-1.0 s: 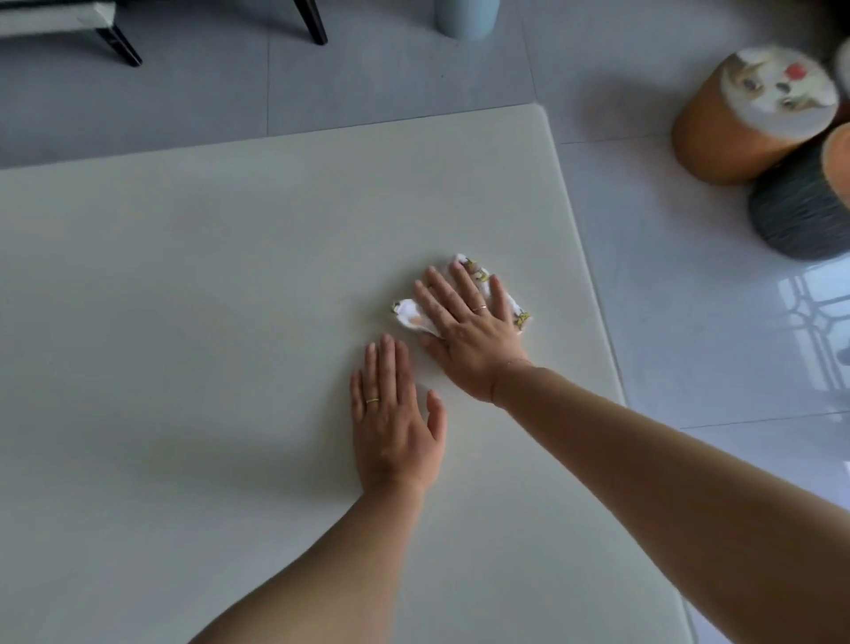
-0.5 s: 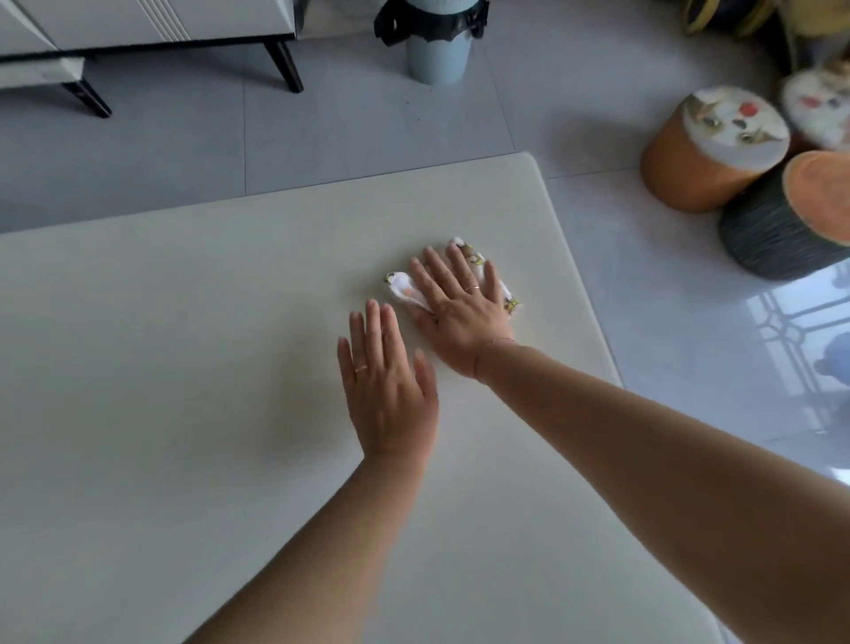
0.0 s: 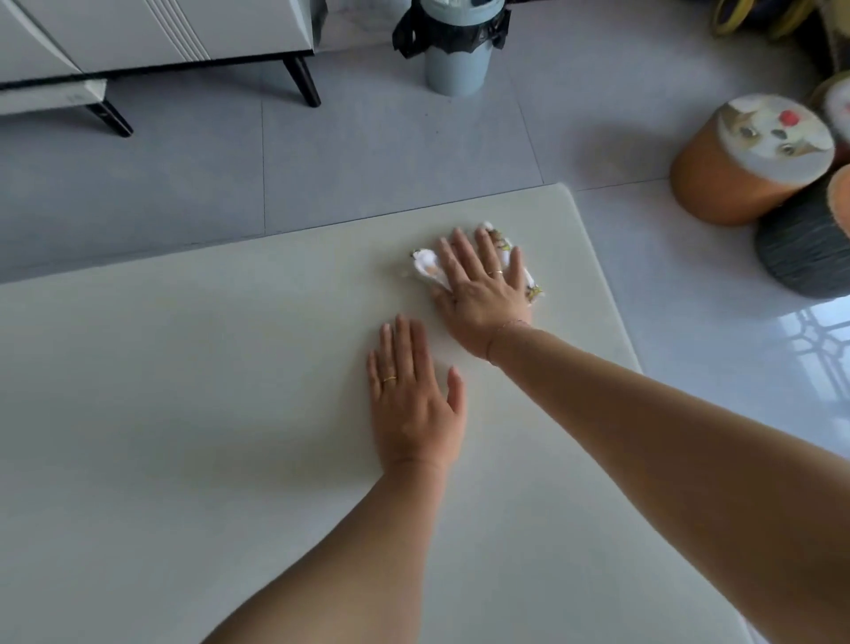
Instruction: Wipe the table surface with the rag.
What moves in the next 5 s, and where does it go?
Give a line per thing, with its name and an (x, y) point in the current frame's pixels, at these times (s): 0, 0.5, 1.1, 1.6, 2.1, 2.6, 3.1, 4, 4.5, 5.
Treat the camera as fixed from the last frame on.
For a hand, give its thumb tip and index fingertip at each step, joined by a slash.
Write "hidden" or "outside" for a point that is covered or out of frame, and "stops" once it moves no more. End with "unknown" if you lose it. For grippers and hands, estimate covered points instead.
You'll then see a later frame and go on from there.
white patterned rag: (477, 264) (504, 226) (597, 308) (644, 413) (689, 547) outside outside outside outside outside
left hand: (446, 368)/(409, 328) (448, 372)/(411, 331) (451, 372)/(413, 331) (453, 397)/(411, 354) outside/(526, 609) outside/(527, 604) outside/(529, 605) outside outside outside
right hand: (436, 280)/(445, 236) (465, 240)/(477, 197) (572, 332)/(575, 286) (610, 428)/(620, 376) (649, 575)/(652, 505) outside/(674, 641) outside outside outside outside

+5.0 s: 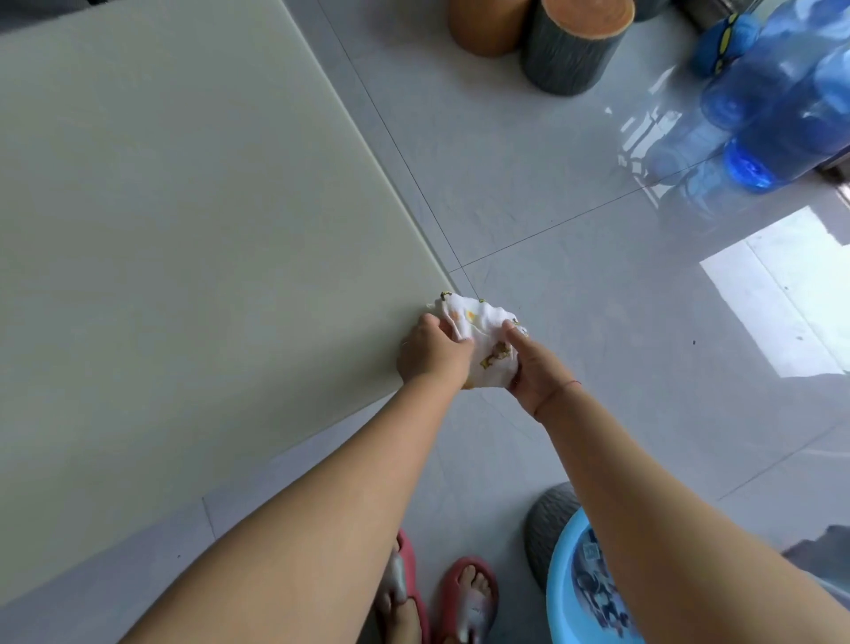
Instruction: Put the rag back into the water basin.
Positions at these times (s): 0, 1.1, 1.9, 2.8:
white patterned rag: (478, 341) hidden outside outside

